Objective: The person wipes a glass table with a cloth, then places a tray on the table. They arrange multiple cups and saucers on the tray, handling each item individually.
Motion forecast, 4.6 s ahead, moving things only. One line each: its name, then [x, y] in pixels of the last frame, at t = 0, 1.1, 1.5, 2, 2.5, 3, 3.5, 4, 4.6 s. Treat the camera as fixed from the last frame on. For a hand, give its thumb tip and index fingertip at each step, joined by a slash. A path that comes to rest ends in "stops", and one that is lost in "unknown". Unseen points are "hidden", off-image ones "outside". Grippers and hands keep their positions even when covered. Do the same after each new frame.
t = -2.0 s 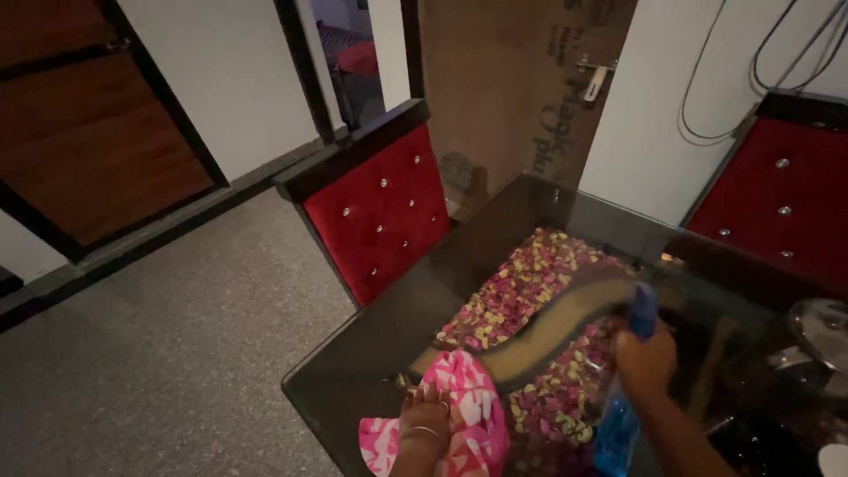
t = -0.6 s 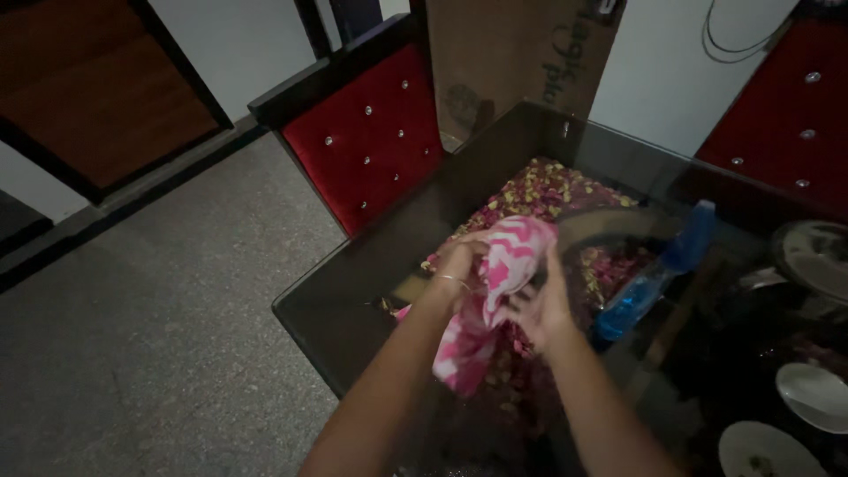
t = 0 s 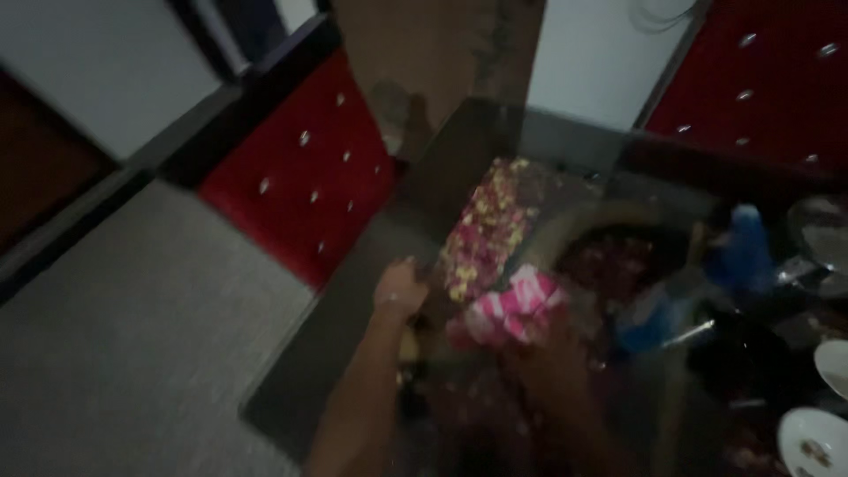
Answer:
pink and white cloth: [514, 311] [528, 211] [519, 274] [480, 277] [530, 279] [491, 305] [451, 315] [486, 260] [438, 238]
left hand: [429, 278]/[416, 265] [455, 201]/[456, 176] [460, 206]/[462, 181] [461, 210]/[463, 185] [462, 210]/[466, 184] [477, 214]/[486, 185] [472, 223]/[501, 189] stops
right hand: [513, 352]/[507, 322] [514, 225]/[513, 209] [502, 277]/[521, 261] [455, 273]/[479, 261] [511, 270]/[538, 261] [473, 299]/[491, 287] [437, 310]/[465, 305] [467, 253]/[492, 241] [420, 234]/[443, 221]

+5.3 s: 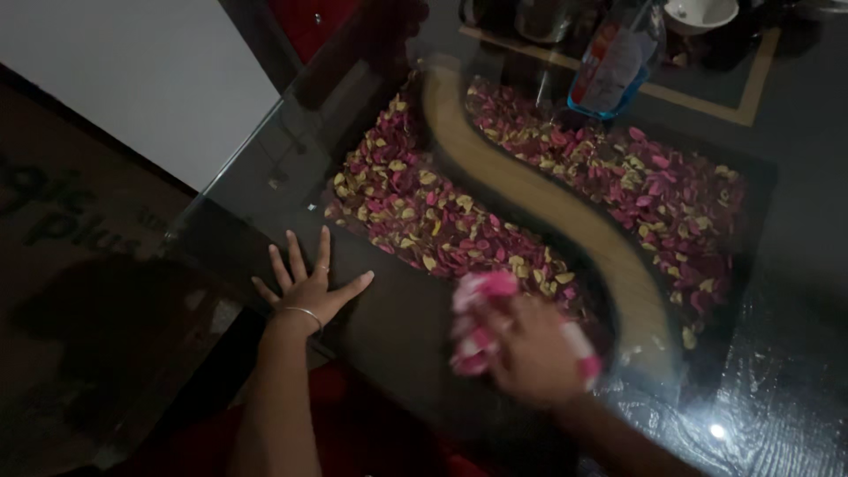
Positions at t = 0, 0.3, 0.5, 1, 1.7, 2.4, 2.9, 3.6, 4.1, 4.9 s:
pink and white cloth: [501, 321] [440, 304] [538, 246] [404, 325] [547, 246] [558, 226] [420, 323] [377, 334] [472, 205] [515, 169]
left hand: [373, 281]/[321, 229] [373, 283]/[320, 230] [371, 281]/[320, 230] [372, 282]/[322, 227] [372, 281]/[321, 230] [369, 280]/[318, 230] [369, 283]/[316, 230] [344, 256]/[319, 234] [344, 257]/[317, 232] [313, 214]/[258, 220]
right hand: [490, 346]/[471, 301] [431, 331]/[414, 297] [521, 263]/[516, 228] [392, 361]/[373, 325] [534, 261]/[545, 223] [541, 239]/[549, 202] [414, 355]/[399, 313] [380, 357]/[355, 326] [460, 222]/[458, 188] [510, 194]/[519, 152]

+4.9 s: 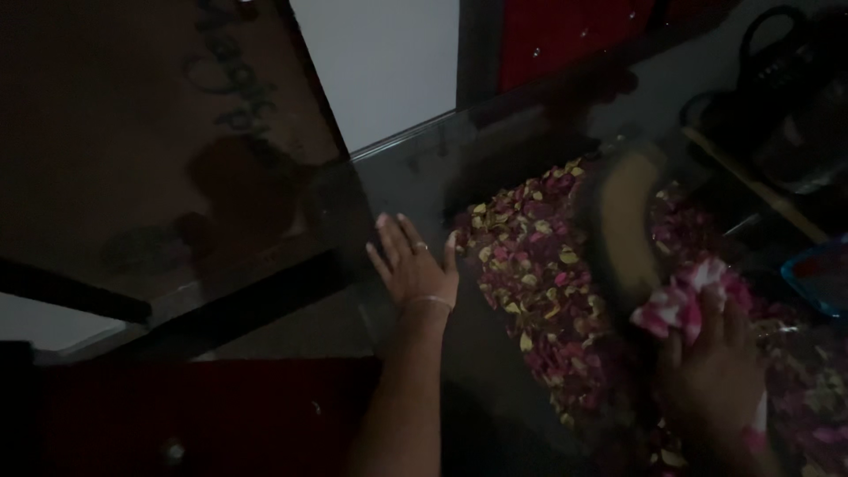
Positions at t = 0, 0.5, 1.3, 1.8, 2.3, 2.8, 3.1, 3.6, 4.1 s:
pink and white cloth: [696, 311] [569, 216] [575, 219] [678, 263] [550, 268] [663, 215] [528, 305] [647, 166] [493, 224]
left hand: [451, 236]/[399, 213] [458, 240]/[420, 210] [451, 233]/[417, 201] [452, 233]/[417, 202] [454, 236]/[421, 206] [453, 236]/[419, 205] [451, 234]/[419, 204] [457, 232]/[416, 204] [474, 234]/[409, 192]
right hand: [674, 335]/[710, 296] [551, 232]/[564, 189] [573, 236]/[584, 193] [660, 277]/[665, 232] [541, 293]/[537, 243] [632, 226]/[657, 193] [513, 337]/[512, 281] [622, 195]/[629, 160] [502, 245]/[480, 208]

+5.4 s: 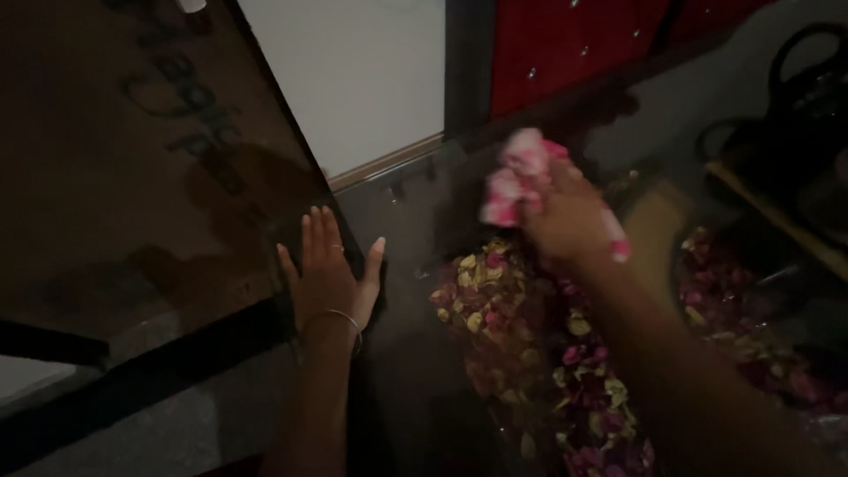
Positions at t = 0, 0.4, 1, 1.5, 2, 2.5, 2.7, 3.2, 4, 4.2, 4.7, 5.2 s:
pink and white cloth: [537, 186] [505, 279] [440, 176] [484, 350] outside [397, 298] [606, 376] [413, 256] [787, 457] [531, 307] outside outside
left hand: [383, 241]/[324, 207] [381, 237]/[321, 207] [385, 247]/[313, 206] [471, 332]/[426, 303] outside [454, 312]/[416, 274] [647, 424]/[621, 355] [439, 280]/[416, 236] outside/[785, 425] [573, 338]/[525, 292] outside outside
right hand: [527, 196]/[531, 162] [517, 299]/[498, 256] [437, 193]/[433, 153] [460, 402]/[477, 331] outside/[837, 462] outside outside outside outside outside outside outside

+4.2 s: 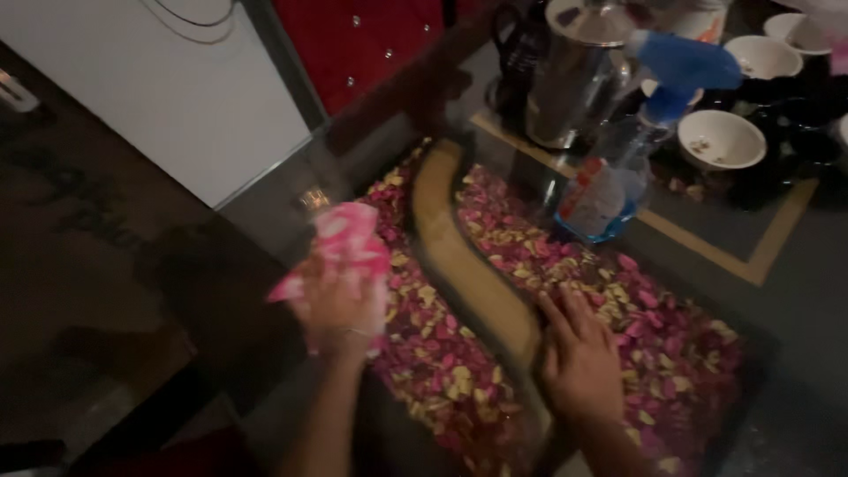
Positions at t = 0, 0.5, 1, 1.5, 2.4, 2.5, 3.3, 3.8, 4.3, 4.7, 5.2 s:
pink and white cloth: [344, 262] [583, 270] [495, 348] [673, 270] [606, 349] [523, 382] [475, 362] [768, 266] [677, 323] [793, 265] outside
left hand: [376, 274]/[342, 254] [587, 306]/[575, 295] [425, 391]/[382, 360] [428, 393]/[385, 363] [423, 399]/[391, 361] [424, 399]/[392, 361] [427, 394]/[401, 357] [465, 407]/[423, 365] [710, 356]/[666, 284] [762, 340]/[735, 274] outside
right hand: [553, 335]/[549, 295] [620, 322]/[622, 286] [532, 404]/[514, 377] [673, 315]/[677, 299] [636, 424]/[612, 383] [562, 456]/[527, 410] [524, 401]/[499, 374] [811, 320]/[796, 269] [754, 377]/[701, 334] [846, 299]/[808, 273] outside

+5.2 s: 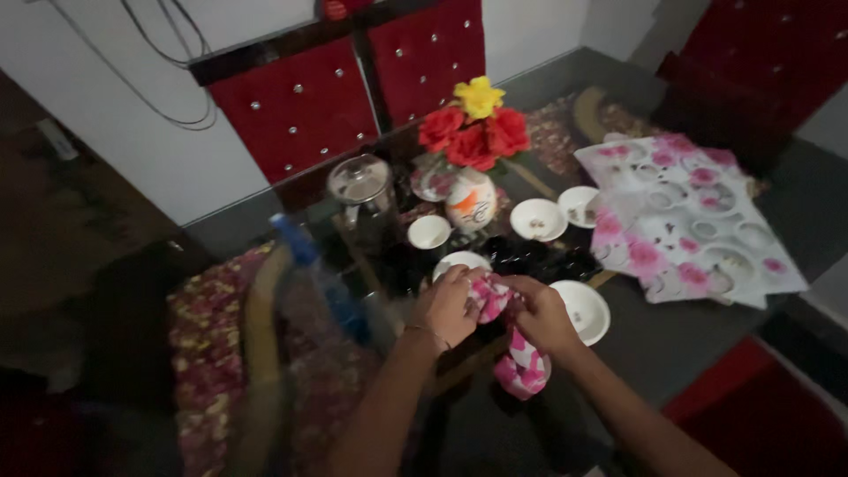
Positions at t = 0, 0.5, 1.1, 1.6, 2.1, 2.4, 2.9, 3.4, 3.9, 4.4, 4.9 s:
pink and white cloth: [514, 334] [642, 299] [634, 331] [634, 331] [634, 331] [634, 331] [634, 331] [634, 331] [634, 331] hidden hidden
white placemat with pink flowers: [696, 215] [696, 215] [696, 215] [695, 210] [701, 208] [702, 216] [667, 201] [620, 69] outside outside outside
left hand: [478, 305]/[480, 274] [616, 282]/[619, 255] [610, 266]/[613, 249] [594, 256]/[591, 239] [541, 253]/[540, 236] [550, 254]/[543, 239] [577, 256]/[565, 247] [587, 108]/[552, 128] [306, 60]/outside outside outside
right hand: [519, 309]/[495, 281] [673, 266]/[665, 267] [674, 276]/[698, 287] [672, 275]/[667, 280] [683, 270]/[679, 266] [691, 277]/[688, 270] [680, 255]/[670, 253] [638, 157]/[660, 142] [387, 127]/[412, 104] [141, 143]/[136, 121] [118, 371]/[135, 337]

